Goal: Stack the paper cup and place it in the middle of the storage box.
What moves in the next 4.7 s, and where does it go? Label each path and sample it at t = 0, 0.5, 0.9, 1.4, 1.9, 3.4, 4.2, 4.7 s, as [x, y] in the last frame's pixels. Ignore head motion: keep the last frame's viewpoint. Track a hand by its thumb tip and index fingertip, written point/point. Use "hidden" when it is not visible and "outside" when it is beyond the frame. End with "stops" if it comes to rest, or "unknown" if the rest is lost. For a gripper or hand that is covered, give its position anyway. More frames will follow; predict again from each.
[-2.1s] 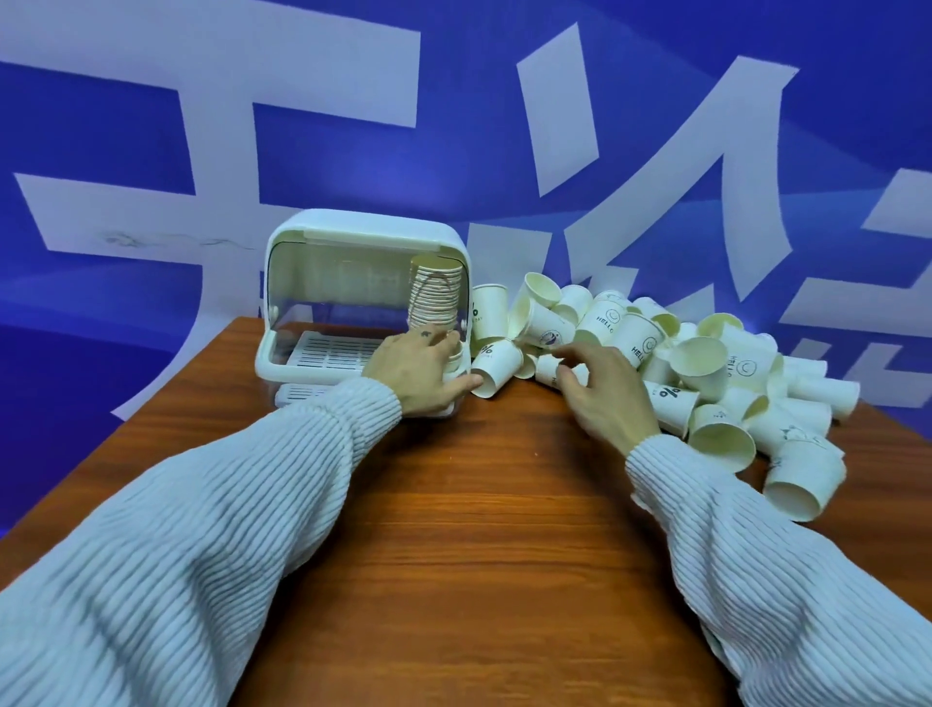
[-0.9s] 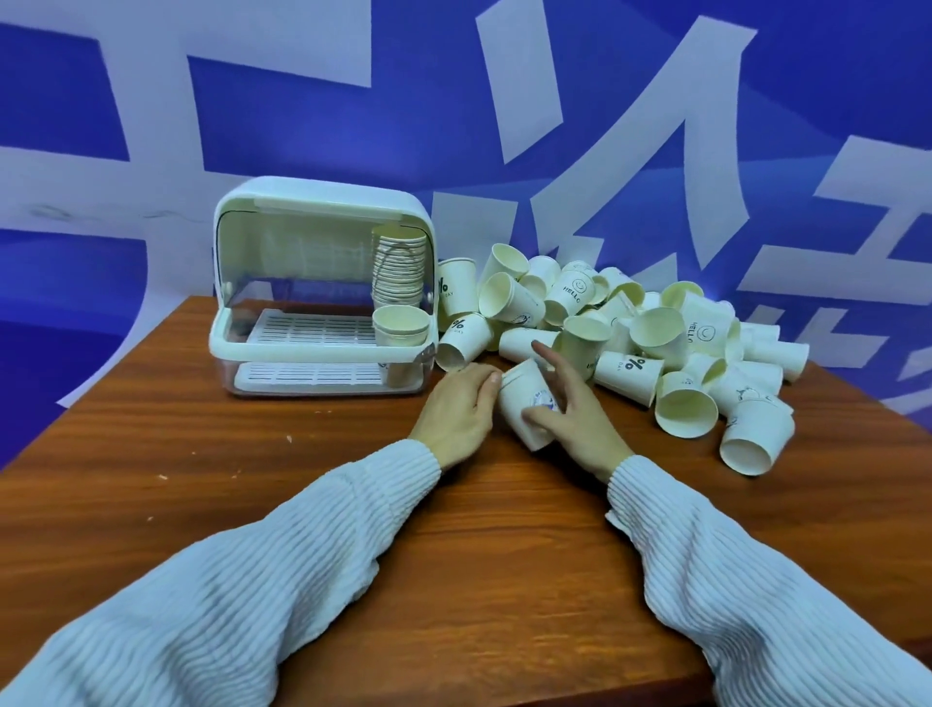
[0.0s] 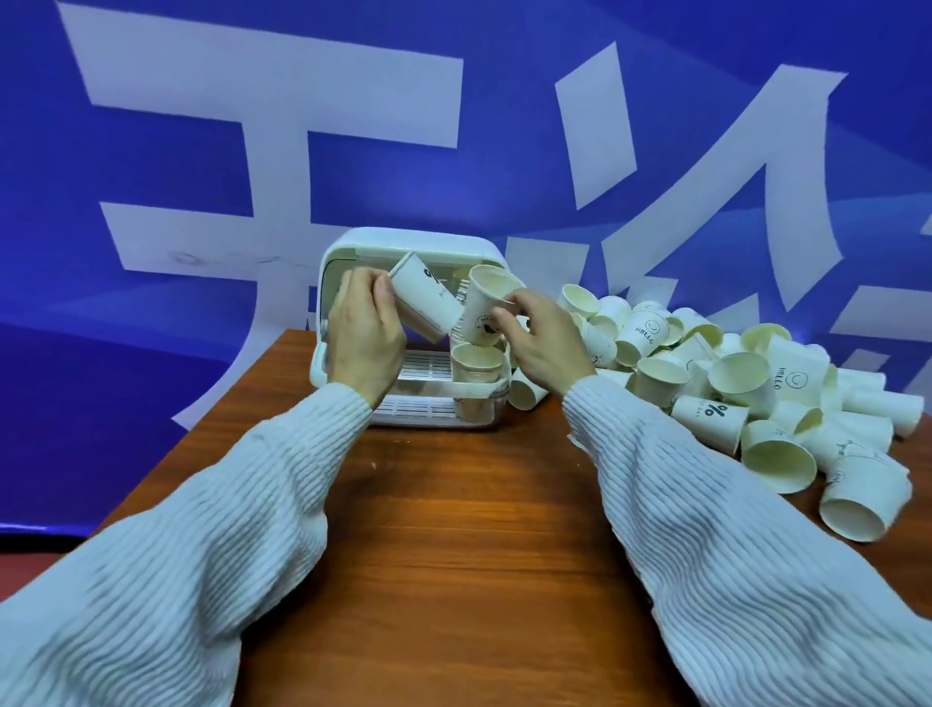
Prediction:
white paper cup with blue logo: [485, 303] [473, 361] hidden hidden hidden hidden hidden hidden
white paper cup with black print: [425, 296] [443, 299] [476, 355] [475, 350] [475, 350] hidden hidden hidden
white paper cup with percent sign: [527, 388] [527, 388] [527, 388] [537, 378] [548, 392] [432, 334] [479, 301] [489, 345]
left hand: [378, 280]/[388, 290] [408, 287]/[414, 293] [479, 358]/[473, 368] [512, 418]/[517, 380] [530, 441]/[531, 384] [436, 343]/[396, 321] [494, 326]/[462, 259] [501, 349]/[470, 317]
right hand: [496, 309]/[499, 315] [471, 360]/[487, 343] [549, 356]/[554, 345] [517, 389]/[544, 380] [538, 387]/[559, 374] [539, 313]/[536, 299] [541, 366]/[551, 347] [532, 376]/[533, 350]

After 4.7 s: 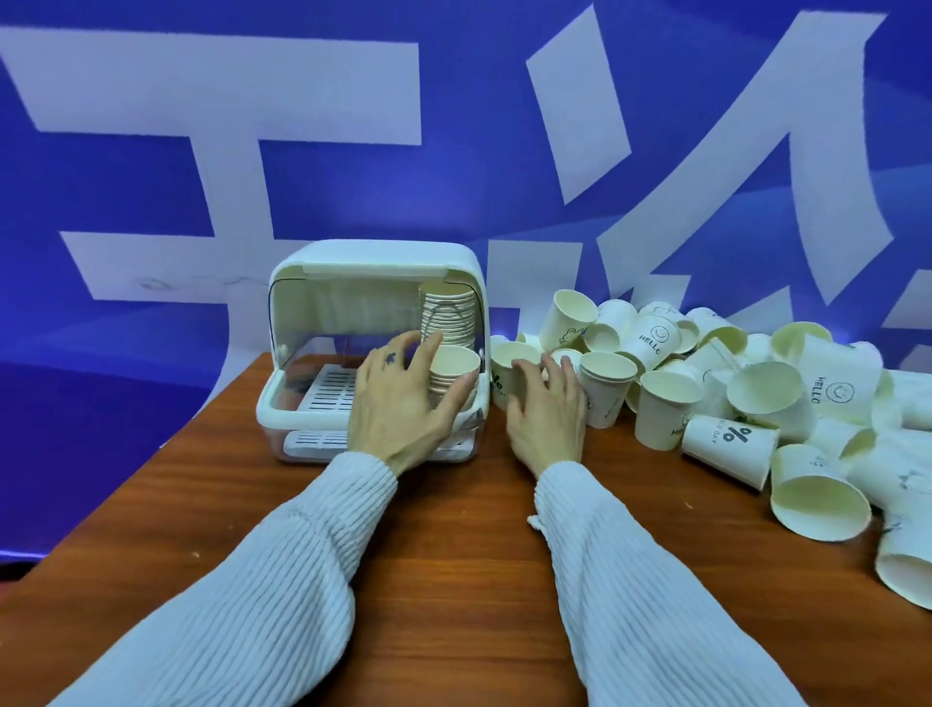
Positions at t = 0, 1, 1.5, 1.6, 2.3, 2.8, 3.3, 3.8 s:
white paper cup with percent sign: [511, 372] [551, 423] [559, 425] [552, 418] [526, 408] [375, 317] [388, 308] [444, 332]
white paper cup with percent sign: [606, 386] [621, 370] [615, 391] [616, 383] [620, 363] [458, 313] [436, 365] hidden
left hand: [466, 373]/[435, 335] [520, 484]/[522, 373] [525, 489]/[521, 375] [522, 482]/[514, 370] [543, 444]/[495, 358] [398, 320]/[330, 293] [412, 317]/[336, 282] [461, 350]/[420, 298]
right hand: [517, 397]/[518, 366] [593, 392]/[602, 366] [607, 403]/[612, 393] [607, 397]/[611, 382] [622, 373]/[626, 355] [485, 318]/[483, 308] [455, 375]/[466, 338] [487, 383]/[494, 359]

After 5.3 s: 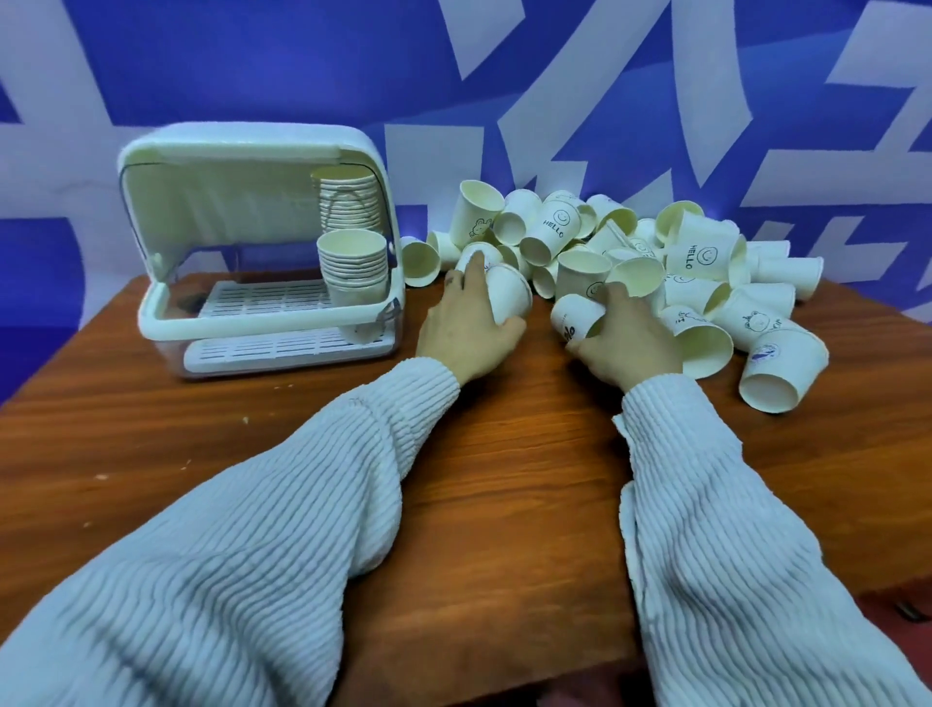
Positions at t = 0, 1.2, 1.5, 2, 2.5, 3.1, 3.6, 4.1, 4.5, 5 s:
white paper cup with small print: [504, 292] [267, 149] [356, 236] [350, 241] [350, 241] [350, 241] [350, 241] hidden hidden hidden
white paper cup with percent sign: [578, 319] [318, 237] hidden hidden hidden hidden hidden hidden hidden hidden
white paper cup: [696, 343] [696, 343] [696, 343] [697, 344] [699, 345] [691, 336] [549, 260] [258, 169] [254, 185] [342, 189]
white paper cup with blue logo: [782, 370] [782, 370] [782, 370] [782, 370] [780, 370] [760, 386] [641, 324] [370, 174] [347, 242] hidden
left hand: [515, 318]/[479, 253] [315, 174]/[234, 125] [373, 226]/[341, 213] [577, 335]/[569, 285] [716, 351]/[683, 298] [719, 350]/[670, 315] [589, 274]/[542, 226] [260, 151]/[207, 117] [248, 161]/[204, 129] [350, 188]/[347, 146]
right hand: [570, 345]/[599, 295] [328, 268]/[346, 177] [413, 270]/[437, 186] [633, 313]/[644, 276] [799, 334]/[834, 340] [742, 361]/[784, 353] [621, 331]/[693, 257] [362, 189]/[392, 119] [323, 254]/[357, 214] [324, 269]/[403, 202]

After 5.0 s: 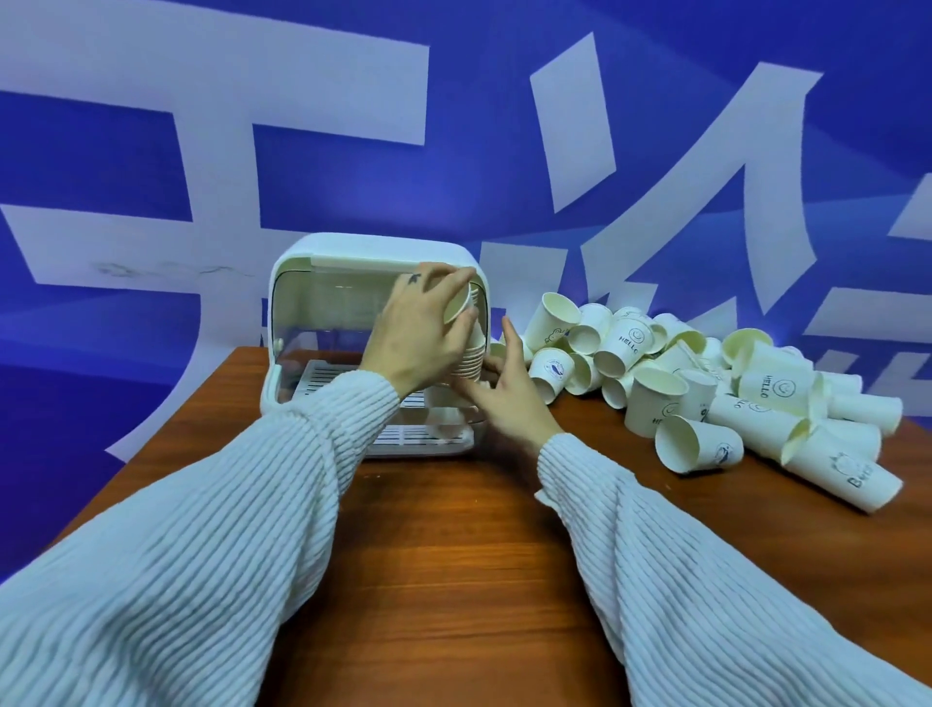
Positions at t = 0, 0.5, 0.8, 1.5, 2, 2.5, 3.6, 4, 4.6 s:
white paper cup: [460, 306] [480, 344] [468, 343] [440, 341] [440, 341] hidden hidden hidden hidden
white HELLO paper cup: [654, 401] [654, 401] [654, 401] [657, 388] [618, 333] [385, 259] [441, 336] stops
white paper cup with blue logo: [699, 445] [699, 445] [689, 447] [704, 435] [702, 398] [479, 292] hidden hidden hidden
left hand: [469, 308]/[469, 271] [516, 359]/[491, 333] [553, 374]/[534, 349] [677, 396]/[633, 360] [648, 345]/[596, 303] [426, 263]/[353, 228] [444, 328]/[420, 308] [578, 431]/[572, 403] [571, 404]/[555, 372]
right hand: [436, 375]/[503, 316] [564, 413]/[583, 356] [682, 420]/[713, 398] [699, 416]/[717, 414] [735, 389]/[702, 394] [519, 280]/[509, 301] [502, 357]/[488, 373] [594, 406]/[586, 392] [664, 408]/[682, 375]

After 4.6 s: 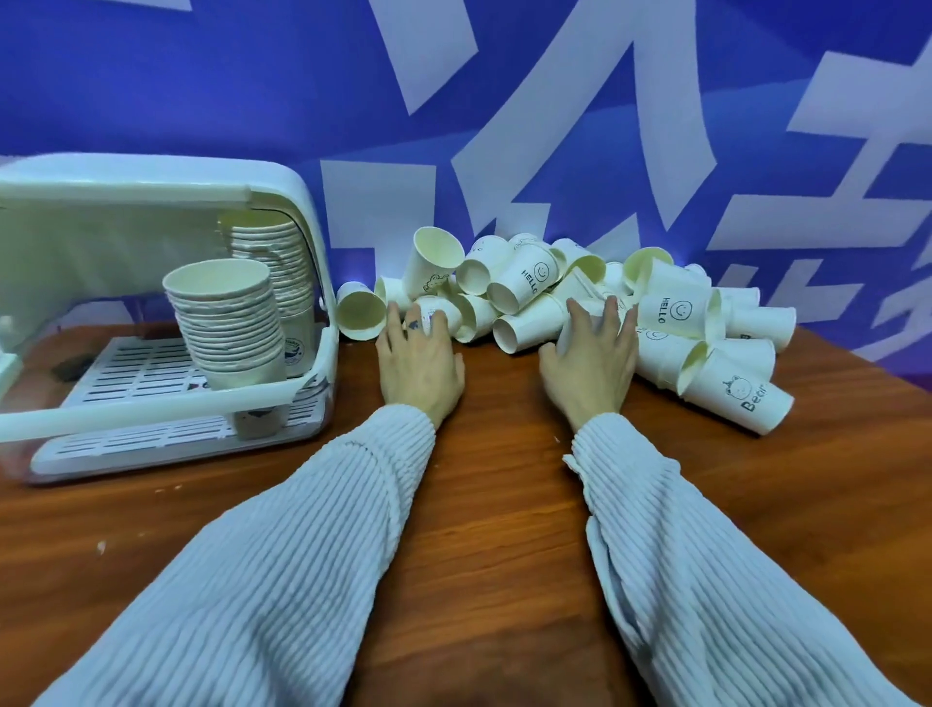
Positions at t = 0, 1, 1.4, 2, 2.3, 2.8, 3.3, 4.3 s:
white paper cup with blue logo: [433, 313] [374, 315] [25, 214] [56, 242] [39, 179] [176, 223] [231, 281] [192, 263]
white paper cup with percent sign: [580, 332] [477, 324] [237, 188] [204, 249] [223, 279] hidden hidden hidden
white paper cup with black print: [666, 357] [666, 357] [666, 357] [666, 357] [666, 357] [666, 357] [666, 357] [423, 319]
left hand: [454, 355]/[433, 320] [380, 317]/[332, 255] [75, 224]/outside [99, 246]/outside [84, 190]/outside [200, 261]/[143, 158] [223, 263]/[212, 239] [237, 293]/[141, 189]
right hand: [556, 347]/[575, 308] [462, 358]/[514, 275] [200, 256]/[266, 135] [166, 291]/[214, 221] [201, 319]/[236, 291] [196, 331]/[287, 237] [204, 346]/[273, 250] [457, 317]/[461, 311]

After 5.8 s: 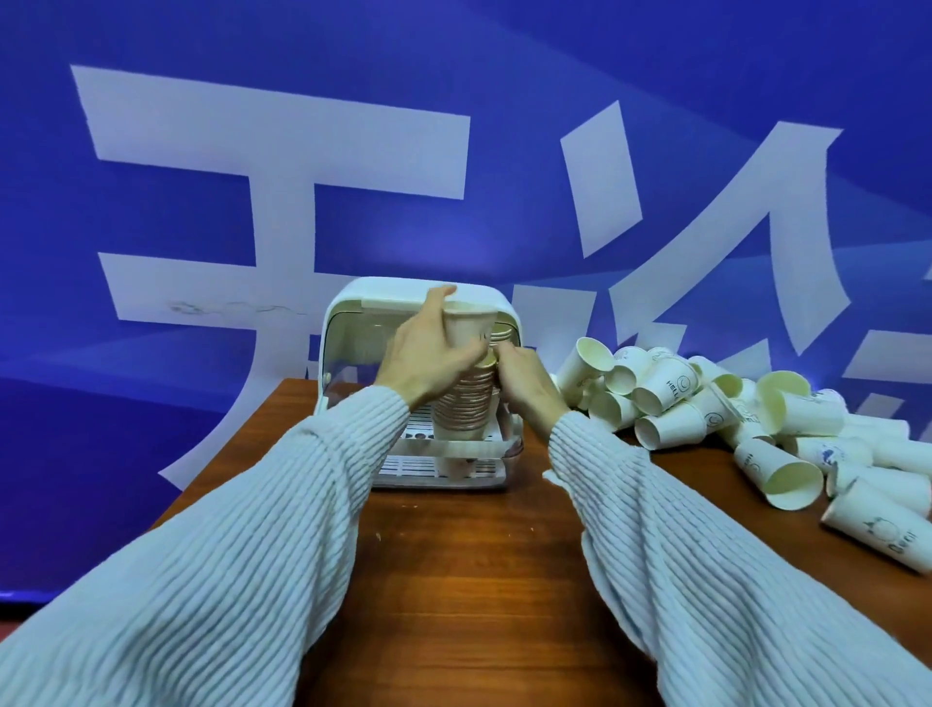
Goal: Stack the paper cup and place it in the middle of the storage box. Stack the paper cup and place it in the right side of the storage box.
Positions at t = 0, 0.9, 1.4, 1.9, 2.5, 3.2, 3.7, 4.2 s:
stack of nested paper cups: [463, 404] [432, 379] [443, 380] stops
white HELLO paper cup: [778, 474] [778, 474] [778, 474] [778, 474] [798, 480] [748, 463] [483, 348] [429, 353]
white paper cup with deer print: [880, 525] [880, 525] [880, 525] [880, 525] [858, 514] [790, 512] [553, 392] [478, 414]
left hand: [484, 337]/[456, 292] [456, 369]/[408, 335] [497, 387]/[486, 360] [727, 495]/[714, 466] [780, 490]/[790, 449] [722, 438]/[723, 453] [472, 336]/[472, 353] [422, 353]/[424, 352]
right hand: [496, 346]/[483, 377] [482, 388]/[472, 380] [521, 393]/[511, 409] [736, 480]/[721, 475] [853, 533]/[892, 487] [768, 523]/[785, 457] [544, 402]/[580, 359] [458, 431]/[496, 386]

